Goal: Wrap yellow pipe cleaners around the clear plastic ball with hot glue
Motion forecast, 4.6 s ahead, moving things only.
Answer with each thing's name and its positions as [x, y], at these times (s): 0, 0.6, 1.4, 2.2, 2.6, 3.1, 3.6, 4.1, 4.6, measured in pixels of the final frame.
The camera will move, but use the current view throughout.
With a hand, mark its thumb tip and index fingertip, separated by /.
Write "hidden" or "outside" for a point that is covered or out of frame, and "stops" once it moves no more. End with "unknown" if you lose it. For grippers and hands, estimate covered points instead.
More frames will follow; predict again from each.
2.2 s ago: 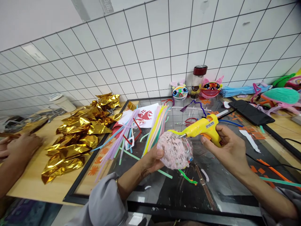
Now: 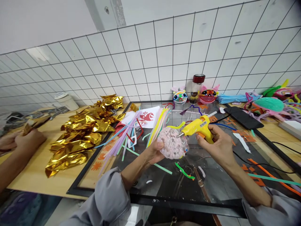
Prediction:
clear plastic ball with pink covering: [173, 143] [174, 144] [174, 145] [174, 145] [173, 144] [174, 146] [175, 146] [173, 145] [177, 151]
yellow pipe cleaner: [176, 127] [177, 128] [177, 129] [177, 130] [177, 128] [178, 130] [178, 131] [176, 129] [179, 135]
left hand: [164, 145]/[177, 129] [165, 146]/[178, 130] [165, 145]/[177, 129] [164, 145]/[178, 132] [164, 144]/[178, 131] [164, 145]/[178, 131] [165, 146]/[179, 131] [164, 144]/[180, 133] [166, 151]/[181, 138]

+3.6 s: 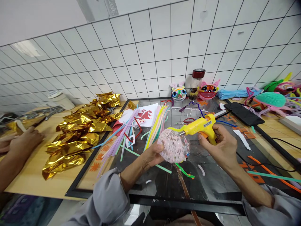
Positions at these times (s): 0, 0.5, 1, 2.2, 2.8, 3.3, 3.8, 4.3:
clear plastic ball with pink covering: [174, 146] [172, 145] [176, 151] [175, 151] [170, 142] [167, 138] [170, 142] [175, 148]
yellow pipe cleaner: [177, 130] [174, 128] [178, 134] [177, 134] [168, 122] [164, 116] [170, 121] [177, 129]
left hand: [163, 147]/[178, 130] [162, 145]/[179, 132] [165, 152]/[180, 137] [164, 152]/[180, 133] [158, 140]/[173, 125] [157, 135]/[170, 127] [161, 139]/[174, 126] [165, 144]/[181, 134]

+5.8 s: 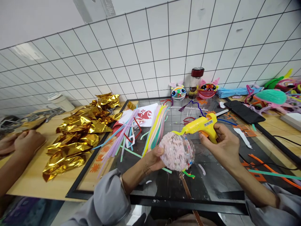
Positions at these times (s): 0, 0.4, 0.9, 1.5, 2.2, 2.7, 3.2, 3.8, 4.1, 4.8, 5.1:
clear plastic ball with pink covering: [177, 151] [175, 149] [175, 149] [172, 144] [173, 146] [176, 150] [175, 150] [174, 149] [173, 147] [176, 151] [177, 153]
yellow pipe cleaner: [179, 133] [178, 130] [178, 130] [173, 125] [175, 127] [178, 133] [178, 133] [177, 130] [175, 129] [177, 133] [178, 135]
left hand: [163, 151]/[183, 138] [162, 149]/[179, 137] [162, 149]/[180, 135] [160, 144]/[178, 129] [160, 145]/[178, 130] [163, 151]/[182, 139] [162, 151]/[182, 139] [161, 148]/[179, 135] [160, 147]/[178, 129] unknown
right hand: [200, 134]/[206, 132] [201, 134]/[208, 132] [202, 134]/[209, 132] [203, 135]/[210, 132] stops

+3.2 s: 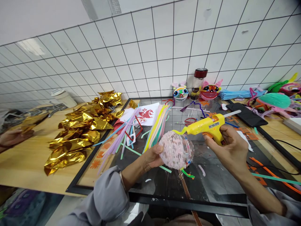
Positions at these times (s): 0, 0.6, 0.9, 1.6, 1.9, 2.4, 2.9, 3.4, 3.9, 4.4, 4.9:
clear plastic ball with pink covering: [176, 150] [175, 148] [174, 147] [176, 151] [178, 153] [175, 149] [172, 143] [171, 142] [170, 142] [174, 147] [172, 145]
yellow hot glue gun: [210, 126] [211, 126] [210, 127] [211, 127] [209, 127] [209, 127] [208, 129] [208, 130] [208, 130] [205, 125] [197, 132]
yellow pipe cleaner: [180, 132] [178, 130] [176, 129] [179, 133] [180, 135] [177, 130] [173, 123] [171, 122] [170, 122] [176, 128] [175, 127]
left hand: [163, 150]/[183, 139] [162, 147]/[180, 135] [162, 146]/[180, 129] unknown
right hand: [204, 136]/[213, 134] [205, 136]/[214, 133] [206, 136]/[214, 134] [206, 136]/[213, 135] [205, 136]/[213, 134] [205, 136]/[212, 134] [205, 138]/[213, 137] [205, 139]/[212, 137] [205, 139]/[212, 137] [203, 132]/[208, 134] [201, 134]/[205, 131]

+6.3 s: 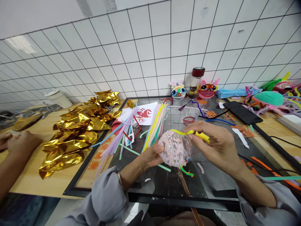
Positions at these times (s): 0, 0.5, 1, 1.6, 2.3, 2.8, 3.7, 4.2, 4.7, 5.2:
right hand: [190, 135]/[186, 137] [191, 138]/[185, 141] [190, 140]/[184, 143] [189, 143]/[182, 146] [186, 144]/[182, 147] [185, 145]/[182, 146] [187, 145]/[184, 151] [188, 149]/[183, 149] [187, 148]/[183, 146] [185, 149]/[183, 143]

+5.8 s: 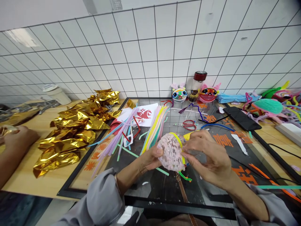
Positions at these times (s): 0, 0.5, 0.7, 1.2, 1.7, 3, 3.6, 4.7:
clear plastic ball with pink covering: [172, 152] [173, 153] [173, 153] [174, 155] [174, 155] [173, 156] [175, 160] [175, 159]
yellow pipe cleaner: [180, 143] [181, 145] [181, 146] [183, 149] [182, 149] [181, 149] [182, 154] [182, 153]
left hand: [164, 153]/[180, 136] [166, 156]/[179, 136] [165, 158]/[180, 136] [165, 160]/[180, 142] [165, 158]/[179, 136] [164, 158]/[179, 139] [166, 163]/[182, 139] [165, 161]/[182, 145]
right hand: [185, 153]/[184, 153] [183, 156]/[183, 134] [184, 156]/[185, 130] [183, 158]/[182, 136] [185, 157]/[184, 145] [183, 158]/[186, 135] [181, 164]/[180, 132] [181, 162]/[181, 126]

